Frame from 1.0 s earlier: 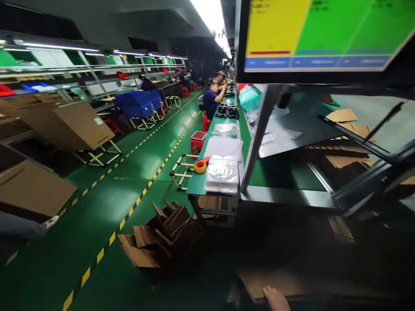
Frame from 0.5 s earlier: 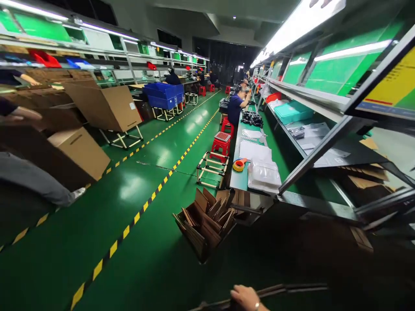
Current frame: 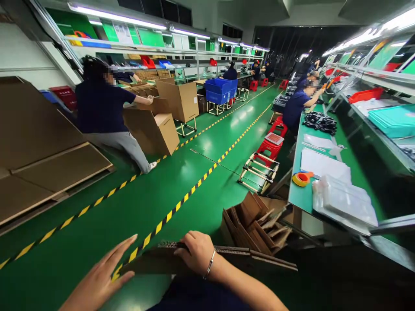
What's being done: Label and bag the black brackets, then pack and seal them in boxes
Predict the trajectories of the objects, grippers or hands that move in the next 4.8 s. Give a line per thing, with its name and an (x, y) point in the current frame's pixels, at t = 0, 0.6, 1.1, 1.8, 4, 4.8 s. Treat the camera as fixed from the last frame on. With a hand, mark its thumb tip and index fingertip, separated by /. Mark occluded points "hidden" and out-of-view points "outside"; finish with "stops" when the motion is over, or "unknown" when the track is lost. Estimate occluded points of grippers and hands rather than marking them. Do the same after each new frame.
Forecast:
brown cardboard box: (207, 261) (158, 139) (220, 112) (263, 119) (271, 126) (271, 137)
left hand: (133, 266)/(137, 242) (164, 126)/(163, 128) (204, 100)/(206, 99) (258, 110)/(255, 115) (271, 124)/(273, 128) (273, 127)/(274, 128)
right hand: (173, 251)/(181, 244) (202, 162)/(208, 154) (245, 119)/(246, 119) (268, 120)/(271, 117) unknown

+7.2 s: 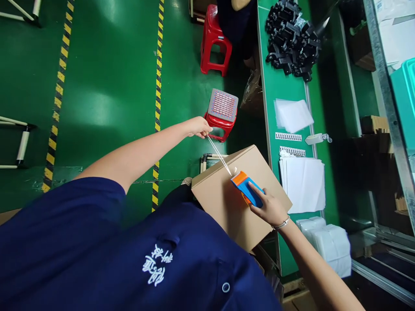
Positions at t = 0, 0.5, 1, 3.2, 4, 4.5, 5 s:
brown cardboard box: (240, 199) (240, 198) (238, 199) (243, 199) (239, 202) (231, 193) (239, 195)
blue and orange tape dispenser: (248, 189) (246, 187) (245, 188) (276, 271) (267, 284) (264, 280) (197, 310)
left hand: (212, 131)/(209, 133) (223, 163)/(221, 161) (222, 156)/(222, 155) unknown
right hand: (252, 203)/(249, 183) (249, 199)/(247, 182) (249, 199)/(248, 182) (266, 273)/(274, 263) (255, 286)/(270, 281) (246, 283)/(263, 278) outside/(199, 302)

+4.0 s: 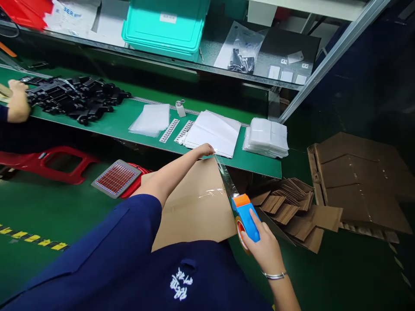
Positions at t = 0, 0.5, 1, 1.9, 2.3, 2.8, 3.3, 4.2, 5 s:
brown cardboard box: (198, 203) (190, 206) (182, 205) (182, 205) (182, 205) (182, 205) (182, 206) (179, 211) (181, 218)
blue and orange tape dispenser: (245, 218) (243, 219) (254, 306) outside outside (118, 268) (125, 253) (146, 300) (257, 177)
left hand: (216, 154)/(214, 154) (217, 158)/(213, 163) (232, 199)/(236, 192) (238, 297)/(233, 297) (152, 276)/(152, 275) (148, 167)/(141, 168) (156, 173)/(156, 172) (155, 175)/(153, 176) (184, 170)/(186, 168)
right hand: (246, 230)/(251, 209) (243, 237)/(248, 215) outside/(255, 296) outside outside (93, 293)/(117, 261) (97, 282)/(124, 250) (139, 287)/(147, 285) (260, 180)/(258, 175)

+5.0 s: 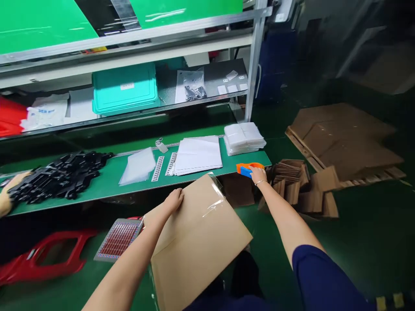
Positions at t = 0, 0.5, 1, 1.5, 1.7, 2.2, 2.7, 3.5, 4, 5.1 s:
brown cardboard box: (196, 238) (207, 223) (203, 228) (204, 226) (204, 220) (203, 225) (198, 231) (181, 240) (175, 238) (184, 238)
blue and orange tape dispenser: (250, 170) (241, 159) stops
left hand: (183, 193)/(184, 191) (206, 178)/(206, 175) (209, 178)/(208, 176) (209, 172)/(209, 171) (202, 184)/(199, 177) (203, 189)/(199, 181) (202, 188)/(199, 178) (118, 270)/(130, 257) (158, 308)/(164, 291) (143, 212)/(149, 204)
right hand: (252, 171)/(249, 168) (264, 197)/(260, 194) (247, 236)/(246, 229) (243, 221)/(242, 219) (226, 196)/(221, 187) (216, 176)/(211, 178) (239, 203)/(235, 189) (161, 209)/(157, 199) (139, 220)/(146, 215) (216, 190)/(227, 182)

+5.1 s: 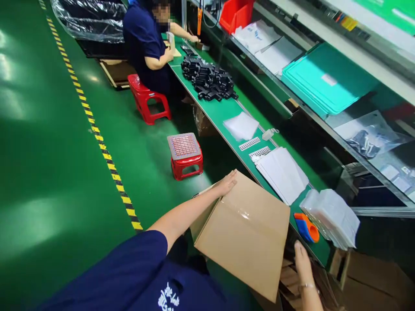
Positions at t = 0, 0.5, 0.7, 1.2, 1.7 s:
brown cardboard box: (241, 229) (240, 217) (239, 213) (238, 202) (235, 196)

